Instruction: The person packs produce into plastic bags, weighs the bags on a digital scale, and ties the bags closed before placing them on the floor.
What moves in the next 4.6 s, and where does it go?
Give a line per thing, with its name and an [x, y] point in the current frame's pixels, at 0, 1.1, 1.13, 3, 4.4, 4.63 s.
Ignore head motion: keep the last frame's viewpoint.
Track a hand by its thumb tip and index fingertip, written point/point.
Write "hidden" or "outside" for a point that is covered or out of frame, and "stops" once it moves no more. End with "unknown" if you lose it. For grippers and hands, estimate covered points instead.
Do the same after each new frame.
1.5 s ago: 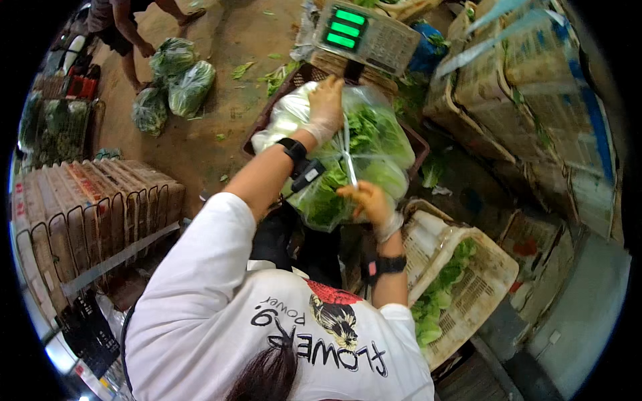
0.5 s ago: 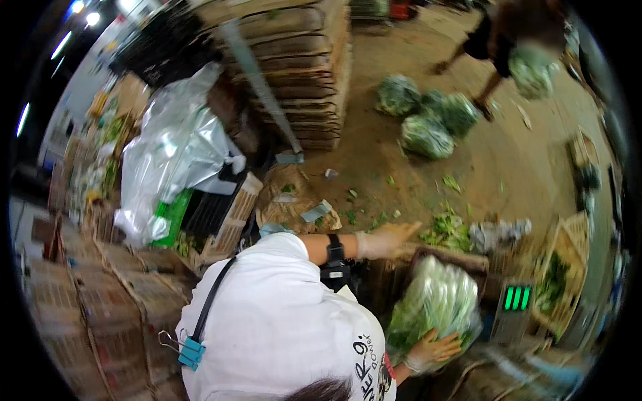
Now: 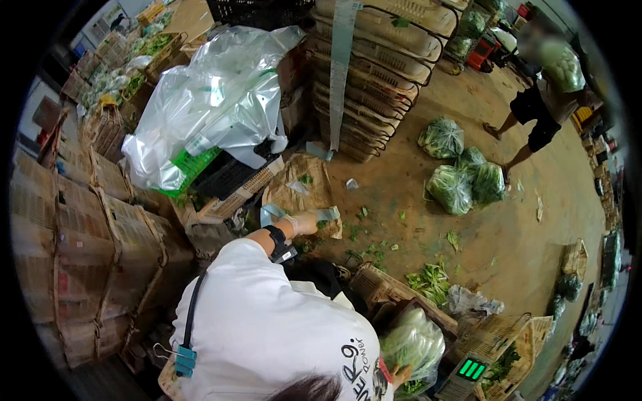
clear bag of cabbages: [411, 349] [399, 233] [399, 233] [414, 356] [400, 362] [401, 361]
pale blue label strip: [339, 70] [348, 60] [345, 58] [341, 71] stops
left hand: [316, 226]/[313, 223] [339, 37]/[342, 38] [336, 37]/[339, 36] [328, 86]/[323, 85] [418, 378]/[428, 373] [410, 379]/[411, 377]
right hand: [396, 364]/[410, 365] [373, 126]/[376, 116] [367, 114]/[370, 105] [432, 336]/[428, 332] [365, 385]/[364, 386] [376, 387]/[376, 388]

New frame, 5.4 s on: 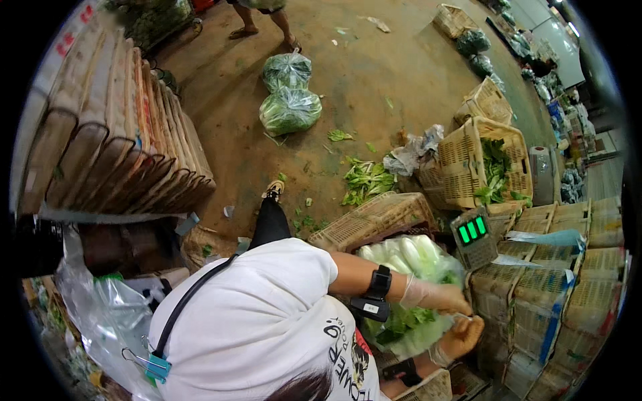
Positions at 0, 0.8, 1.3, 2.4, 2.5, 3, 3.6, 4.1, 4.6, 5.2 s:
clear bag of cabbages: [411, 291] [259, 40] [223, 77] [211, 107] stops
empty clear plastic bag: hidden hidden hidden hidden hidden [113, 349] [122, 365] [121, 375] [109, 379] [111, 373]
left hand: [466, 310]/[449, 315] [239, 45]/[237, 54] [234, 103]/[232, 106] [230, 301]/[232, 306] [214, 311]/[214, 316] [105, 359]/[104, 362] [130, 385]/[132, 391] [134, 391]/[136, 393] [104, 361]/[111, 363] [116, 359]/[114, 352]
right hand: [478, 317]/[473, 313] [257, 95]/[255, 84] [308, 185]/[306, 194] [355, 268]/[367, 277] [352, 271]/[361, 278] [303, 278]/[307, 280] [200, 276]/[204, 272] [174, 291]/[172, 284] [122, 368]/[105, 359] [114, 362]/[115, 355]

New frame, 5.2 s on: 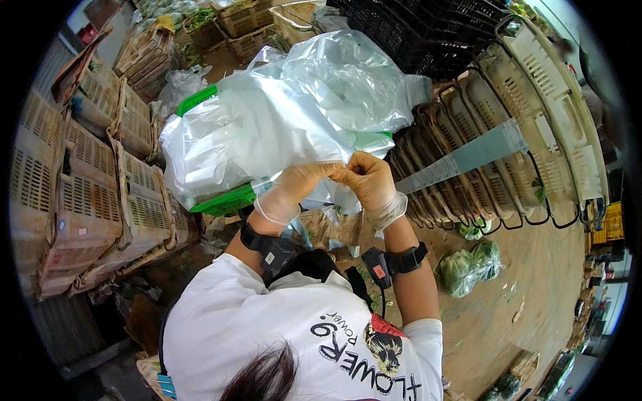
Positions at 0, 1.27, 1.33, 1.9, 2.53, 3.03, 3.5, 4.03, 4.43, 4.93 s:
empty clear plastic bag: [286, 130] [304, 133] [305, 131] [288, 120] [310, 116] [302, 120] [286, 131] [291, 129] [298, 132] [293, 129]
left hand: [333, 173]/[337, 166] [294, 161]/[298, 163] [286, 157]/[290, 159] [294, 159]/[295, 156] [291, 149]/[289, 152] [296, 153]/[297, 155] [311, 169]/[310, 171] [312, 167]/[312, 166] [295, 156]/[296, 154] [311, 159]/[314, 159]
right hand: [332, 171]/[344, 177] [338, 165]/[338, 164] [343, 159]/[343, 156] [312, 173]/[310, 168] [301, 163]/[304, 161] [313, 158]/[313, 156] [322, 171]/[321, 170] [331, 172]/[331, 170] [346, 157]/[342, 158] [338, 167]/[336, 168]

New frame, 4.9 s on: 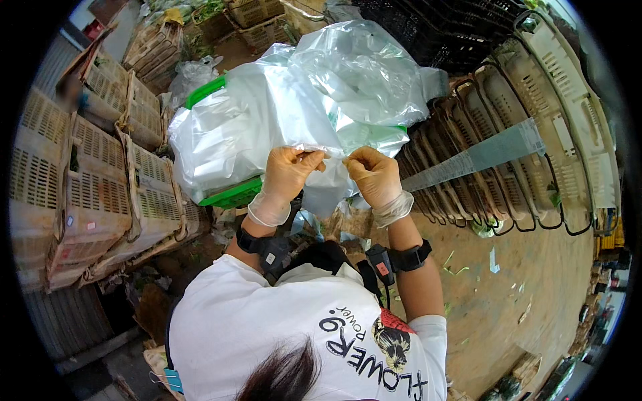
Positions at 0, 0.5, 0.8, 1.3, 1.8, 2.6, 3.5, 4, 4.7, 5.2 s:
empty clear plastic bag: [303, 122] [300, 121] [308, 118] [375, 152] [519, 288] [438, 393] outside outside outside outside
left hand: [321, 154]/[325, 154] [316, 156]/[320, 157] [189, 118]/[184, 108] [269, 102]/[264, 82] [309, 87]/[303, 65] [462, 382]/[452, 383] outside outside outside outside
right hand: [350, 162]/[347, 163] [334, 154]/[334, 148] [468, 143]/[454, 133] [515, 185]/[505, 175] [498, 330]/[497, 328] outside outside outside outside outside

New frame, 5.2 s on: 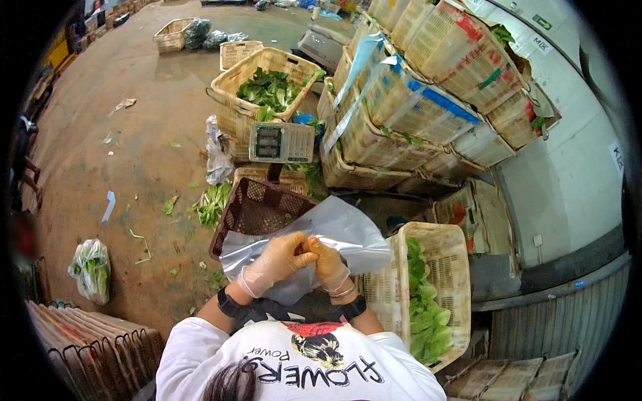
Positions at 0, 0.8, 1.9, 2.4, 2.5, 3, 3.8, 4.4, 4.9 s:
empty clear plastic bag: [316, 241] [300, 242] [285, 249] [302, 180] [300, 151] [294, 257] [275, 261] [286, 239] [288, 236]
left hand: [314, 253]/[307, 250] [276, 235]/[284, 237] [305, 212]/[305, 200] [192, 163]/[186, 149] [205, 207]/[204, 201] [215, 208]/[219, 202] [207, 273]/[204, 266] [209, 246]/[216, 238] [215, 241]/[213, 234]
right hand: [317, 241]/[303, 249] [308, 242]/[306, 239] [311, 227]/[328, 190] [427, 221]/[430, 212] [388, 250]/[391, 248] [379, 242]/[383, 232] [320, 301]/[335, 282] [348, 247]/[338, 251] [334, 255]/[342, 254]

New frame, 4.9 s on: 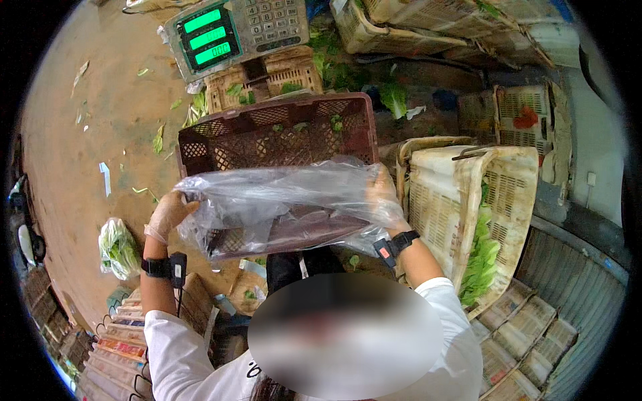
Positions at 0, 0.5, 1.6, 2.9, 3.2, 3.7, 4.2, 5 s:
empty clear plastic bag: [281, 206] [272, 202] [273, 178] [272, 195] [280, 182] [329, 155] stops
bunch of napa cabbages: hidden hidden hidden hidden [489, 290] [491, 274] [482, 267] [486, 269]
left hand: [194, 208]/[190, 195] [228, 200]/[222, 204] [259, 168]/[259, 162] [279, 227]/[278, 224] [272, 207]/[269, 204] [479, 247]/[464, 243] [479, 240]/[478, 221] [482, 261]/[487, 243]
right hand: [366, 177]/[378, 168] [337, 197]/[356, 198] [319, 182]/[326, 153] [299, 253]/[308, 221] [338, 207]/[340, 188] [488, 271]/[490, 278] [482, 261]/[484, 278] [487, 271]/[486, 273]

